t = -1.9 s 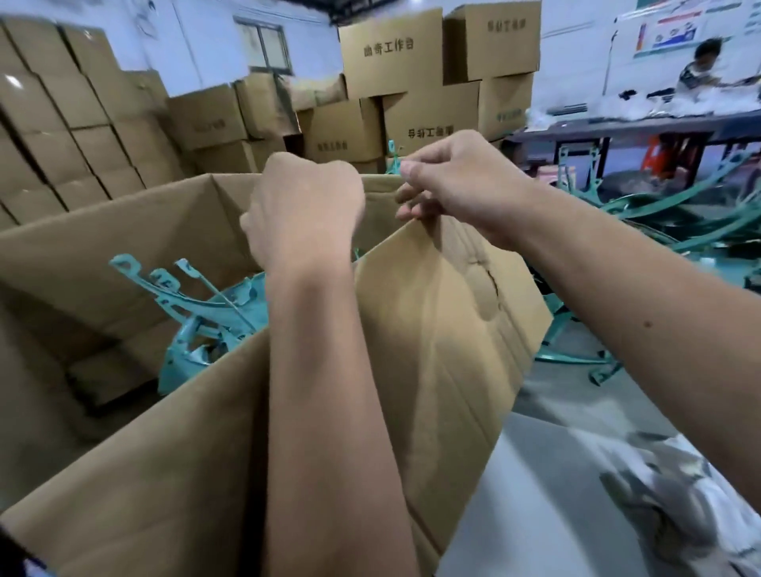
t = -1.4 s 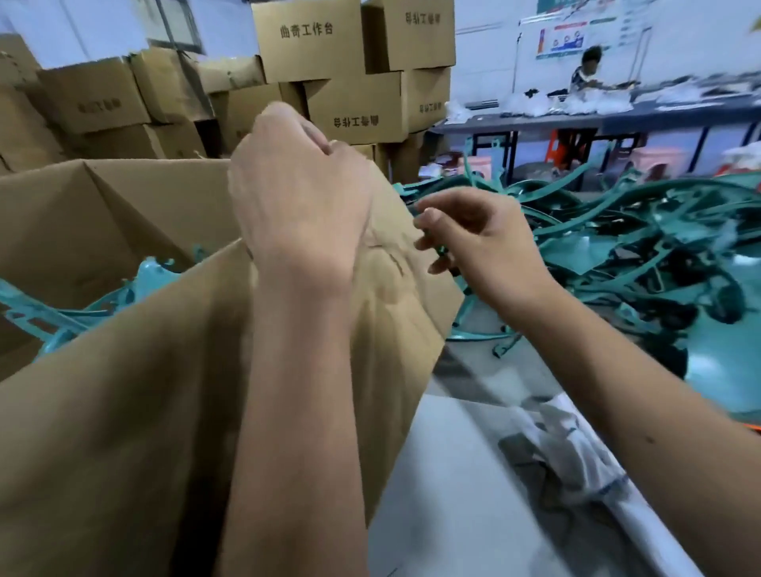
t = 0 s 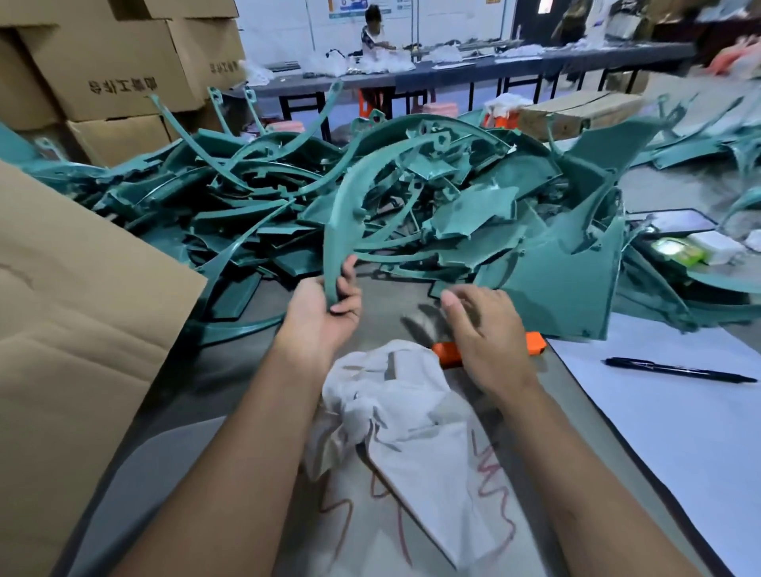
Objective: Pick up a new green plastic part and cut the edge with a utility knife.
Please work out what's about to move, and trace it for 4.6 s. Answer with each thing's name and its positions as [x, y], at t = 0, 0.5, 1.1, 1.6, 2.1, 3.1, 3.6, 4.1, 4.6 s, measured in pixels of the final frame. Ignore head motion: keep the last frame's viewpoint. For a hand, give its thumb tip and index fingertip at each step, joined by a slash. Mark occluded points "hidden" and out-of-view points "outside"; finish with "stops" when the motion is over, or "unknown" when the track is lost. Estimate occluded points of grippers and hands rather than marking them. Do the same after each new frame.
green plastic part with long curved arm: [345, 226] [303, 289] [309, 276] [320, 297] [334, 314] [329, 322] [309, 322] [312, 298] [322, 325]
orange utility knife: [458, 351] [450, 328] [464, 282] [369, 347] [425, 302] [446, 301] [497, 293] [369, 355] [464, 296]
left hand: [344, 279]/[361, 260] [270, 307]/[279, 292] [299, 317]/[284, 282] [298, 318]/[301, 296] [301, 330]/[317, 310] [295, 340]/[313, 310] [277, 331]/[280, 292] [287, 312]/[285, 283] [283, 333]/[299, 292]
right hand: [448, 291]/[440, 302] [420, 334]/[443, 319] [452, 278]/[455, 269] [376, 336]/[391, 359] [427, 291]/[443, 318] [443, 285]/[459, 321] [497, 279]/[510, 319] [368, 346]/[388, 357] [460, 282]/[470, 314]

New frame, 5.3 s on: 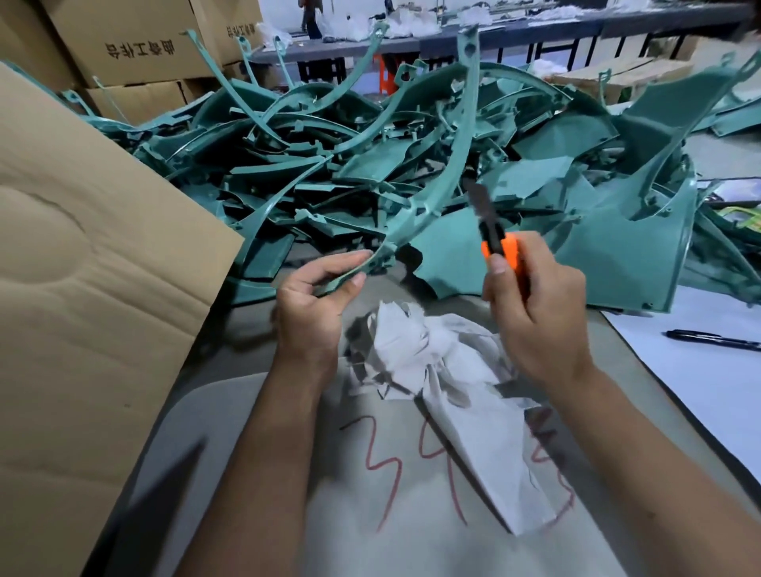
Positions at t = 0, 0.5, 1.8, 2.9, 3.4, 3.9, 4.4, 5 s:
green plastic part with long curved arm: [398, 232] [404, 267] [414, 272] [416, 277] [403, 283] [395, 273] [382, 261] [380, 262]
orange utility knife: [503, 252] [481, 273] [518, 266] [494, 272] [481, 288] [504, 283] [472, 275] [467, 286]
left hand: [361, 279]/[364, 252] [373, 287]/[371, 276] [364, 297]/[383, 293] [372, 293]/[382, 289] [362, 292]/[371, 292] [341, 296]/[360, 285] [326, 302]/[353, 276] [319, 309]/[354, 277]
right hand: [501, 251]/[495, 266] [476, 274]/[482, 296] [511, 253]/[528, 304] [485, 265]/[503, 287] [479, 271]/[497, 312] [507, 256]/[512, 302] [466, 278]/[471, 288] [460, 287]/[477, 308]

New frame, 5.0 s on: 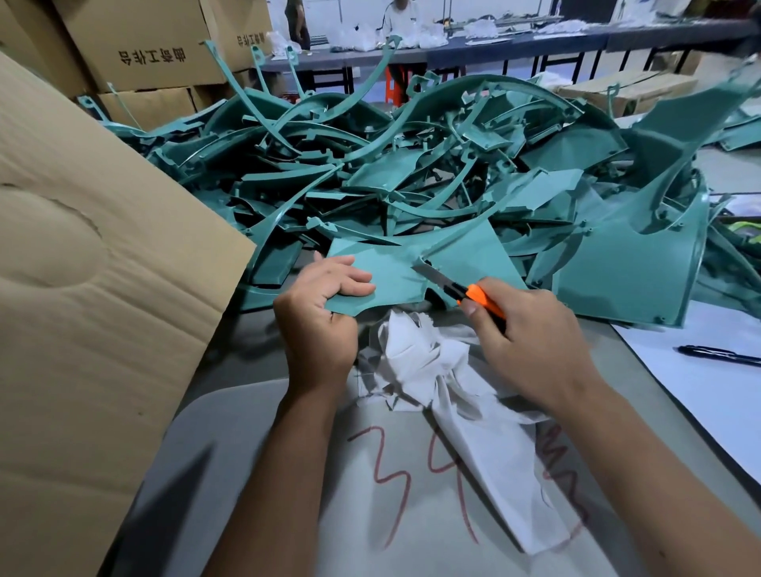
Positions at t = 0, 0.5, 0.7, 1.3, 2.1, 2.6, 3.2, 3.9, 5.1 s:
green plastic part with long curved arm: [390, 271] [391, 274] [395, 273] [414, 263] [415, 257] [437, 272] [423, 217] [441, 257] [451, 253]
orange utility knife: [478, 297] [477, 300] [484, 298] [501, 273] [454, 308] [484, 281] [537, 285] [539, 291] [548, 290]
left hand: [328, 317]/[364, 286] [328, 321]/[365, 282] [337, 314]/[370, 279] [390, 283]/[396, 256] [387, 282]/[392, 266] [421, 283]/[423, 265] [421, 277]/[402, 247] [361, 260]/[378, 286] [438, 294]/[443, 272]
right hand: [470, 298]/[487, 320] [467, 304]/[485, 321] [473, 300]/[489, 322] [498, 272]/[499, 289] [445, 306]/[440, 300] [473, 277]/[474, 272] [485, 267]/[508, 274] [488, 278]/[509, 284] [532, 249]/[511, 275]

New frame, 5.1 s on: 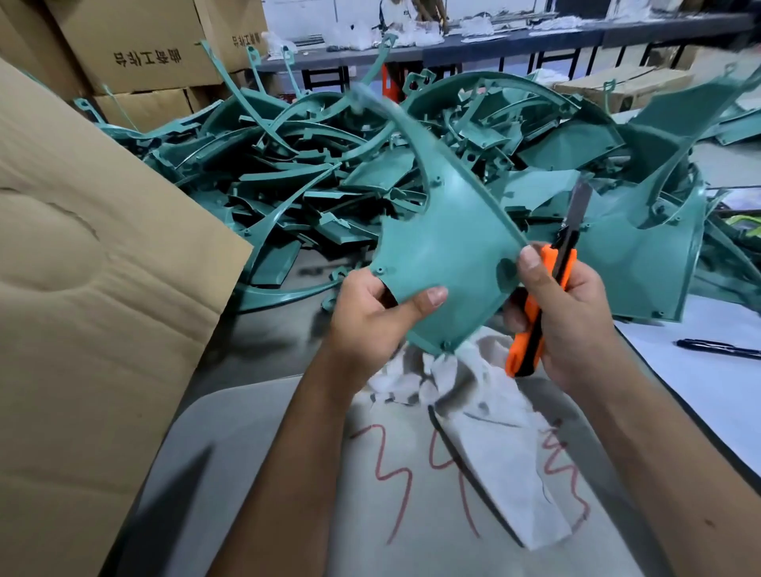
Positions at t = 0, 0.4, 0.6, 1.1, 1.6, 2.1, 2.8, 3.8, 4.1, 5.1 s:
green plastic part with long curved arm: [449, 250] [370, 225] [390, 224] [398, 228] [365, 200] [390, 206] [398, 263] [369, 262] [359, 248] [391, 284]
orange utility knife: [547, 285] [477, 316] [484, 307] [568, 262] [469, 298] [538, 266] [550, 264] [490, 283] [496, 281] [498, 295]
left hand: [437, 292]/[442, 269] [354, 230]/[366, 271] [376, 233]/[383, 265] [380, 242]/[381, 274] [368, 228]/[395, 277] [374, 228]/[382, 264] [373, 287]/[381, 276] [327, 247]/[338, 273] [306, 246]/[316, 276] [358, 259]/[370, 279]
right hand: [531, 244]/[510, 271] [449, 307]/[479, 334] [454, 297]/[480, 330] [536, 242]/[538, 291] [447, 295]/[456, 309] [519, 256]/[522, 288] [528, 253]/[533, 280] [476, 276]/[480, 292] [481, 273]/[475, 277] [474, 286]/[486, 312]

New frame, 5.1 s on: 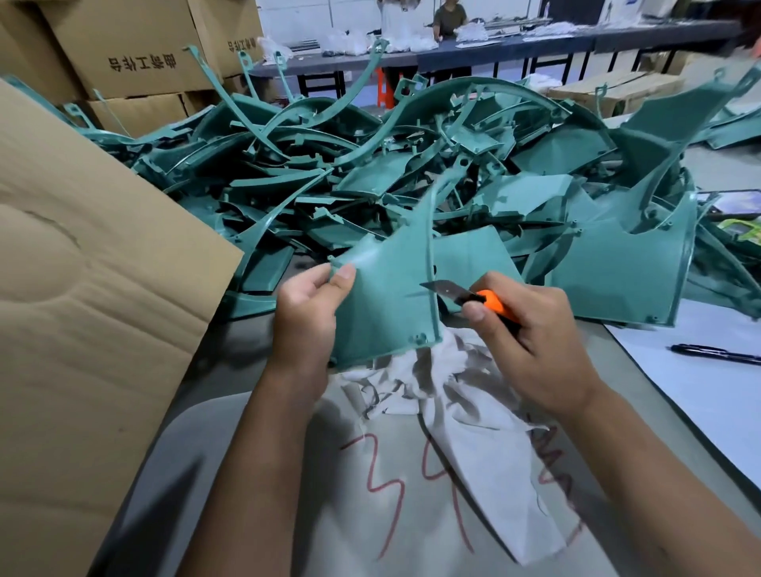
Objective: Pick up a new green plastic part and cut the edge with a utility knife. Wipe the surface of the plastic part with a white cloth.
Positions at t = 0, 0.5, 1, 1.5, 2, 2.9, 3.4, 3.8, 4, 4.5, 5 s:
green plastic part with long curved arm: [383, 292] [374, 345] [369, 320] [367, 321] [354, 327] [374, 289] [401, 284] [425, 320] [394, 303] [396, 279] [437, 332]
orange utility knife: [490, 303] [567, 269] [469, 299] [469, 302] [554, 285] [592, 338] stops
white cloth: [470, 422] [470, 422] [470, 422] [470, 422] [470, 422] [457, 314] [477, 297] [516, 285] [538, 269] [470, 316] [515, 297]
left hand: [349, 266]/[362, 286] [352, 304]/[368, 305] [345, 287]/[356, 285] [345, 289]/[361, 289] [342, 299]/[352, 323] [338, 262]/[333, 271] [368, 261]/[356, 299] [405, 284]/[383, 299] [365, 271]/[336, 307] [358, 261]/[344, 305] [420, 295]/[384, 313]
right hand: [466, 294]/[478, 319] [551, 248]/[573, 295] [462, 298]/[448, 279] [477, 288]/[458, 303] [538, 266]/[551, 288] [449, 295]/[432, 286] [437, 299]/[440, 300] [490, 273]/[492, 278] [540, 275]/[533, 264] [463, 286]/[440, 299] [503, 277]/[497, 284]

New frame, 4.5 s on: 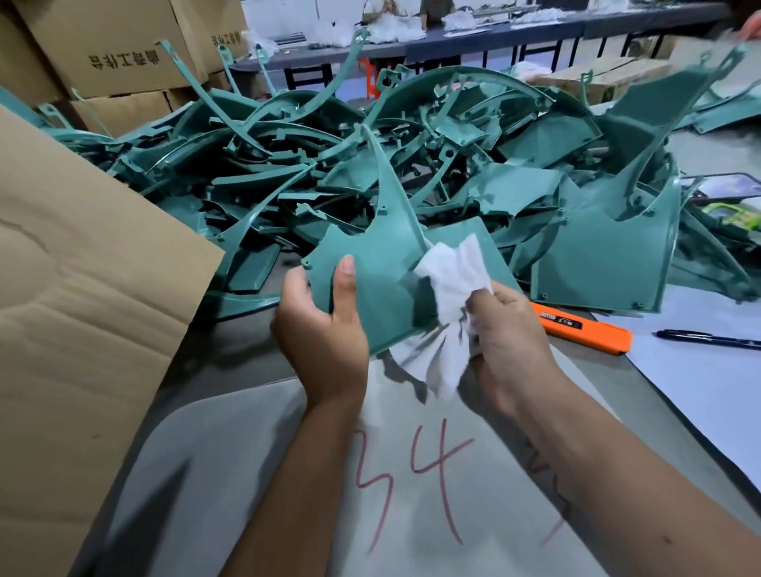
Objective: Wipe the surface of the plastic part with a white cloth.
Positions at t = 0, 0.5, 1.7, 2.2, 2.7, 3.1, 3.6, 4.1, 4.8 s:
green plastic part with long curved arm: [380, 274] [424, 326] [382, 278] [377, 276] [395, 322] [320, 220] [384, 285] [351, 261] [347, 282]
white cloth: [449, 309] [497, 288] [479, 304] [467, 287] [592, 254] [520, 284] [482, 391] [415, 385] [415, 384]
left hand: [342, 257]/[329, 302] [405, 289]/[370, 308] [390, 329]/[384, 293] [390, 333]/[386, 292] [393, 375]/[403, 354] [318, 265]/[344, 271] [350, 283]/[355, 298] [324, 278]/[354, 297] [345, 282]/[392, 285]
right hand: [450, 279]/[426, 292] [490, 268]/[485, 276] [482, 265]/[474, 277] [476, 262]/[456, 276] [599, 229]/[566, 242] [542, 243]/[517, 252] [438, 349]/[423, 352] [389, 381]/[405, 399] [406, 299]/[399, 350]

